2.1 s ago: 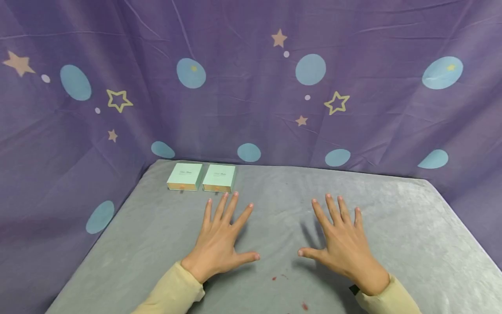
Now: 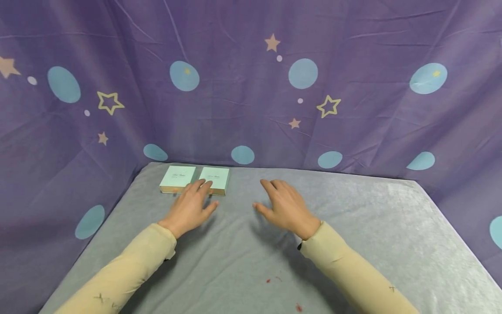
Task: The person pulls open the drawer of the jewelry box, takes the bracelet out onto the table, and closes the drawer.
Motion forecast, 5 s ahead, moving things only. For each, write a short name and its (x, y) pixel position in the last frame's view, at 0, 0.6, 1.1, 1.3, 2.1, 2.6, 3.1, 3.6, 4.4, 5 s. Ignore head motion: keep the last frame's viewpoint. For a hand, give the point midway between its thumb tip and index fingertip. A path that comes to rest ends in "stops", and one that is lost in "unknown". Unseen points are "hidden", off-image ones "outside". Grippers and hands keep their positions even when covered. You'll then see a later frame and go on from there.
left hand: (209, 193) (205, 177) (202, 172) (202, 170) (204, 169) (206, 170) (206, 170) (207, 171) (209, 172) (212, 174)
right hand: (252, 192) (236, 186) (224, 184) (221, 182) (216, 189) (218, 190) (218, 190) (219, 190) (222, 190) (225, 188)

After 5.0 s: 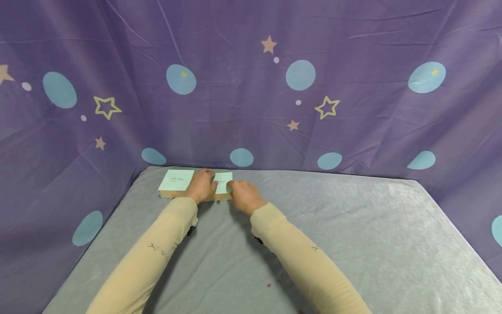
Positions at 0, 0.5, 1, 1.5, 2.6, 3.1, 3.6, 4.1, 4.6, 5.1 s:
mint green jewelry box: (219, 186) (221, 187) (224, 188) (226, 190) (231, 191) stops
left hand: (211, 176) (212, 178) (214, 180) (216, 182) (219, 185) (220, 186) (216, 186) stops
right hand: (224, 191) (226, 191) (228, 191) (232, 190) (238, 192) stops

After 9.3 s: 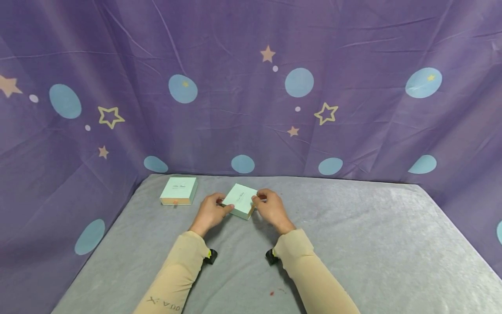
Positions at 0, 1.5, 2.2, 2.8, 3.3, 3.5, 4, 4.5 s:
right hand: (249, 194) (249, 194) (249, 194) (258, 195) (254, 203) stops

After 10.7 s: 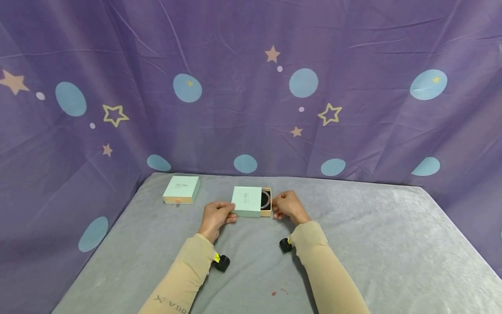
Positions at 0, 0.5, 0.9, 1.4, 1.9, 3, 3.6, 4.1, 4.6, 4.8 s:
right hand: (266, 204) (267, 204) (267, 204) (269, 204) (271, 204) (274, 204) stops

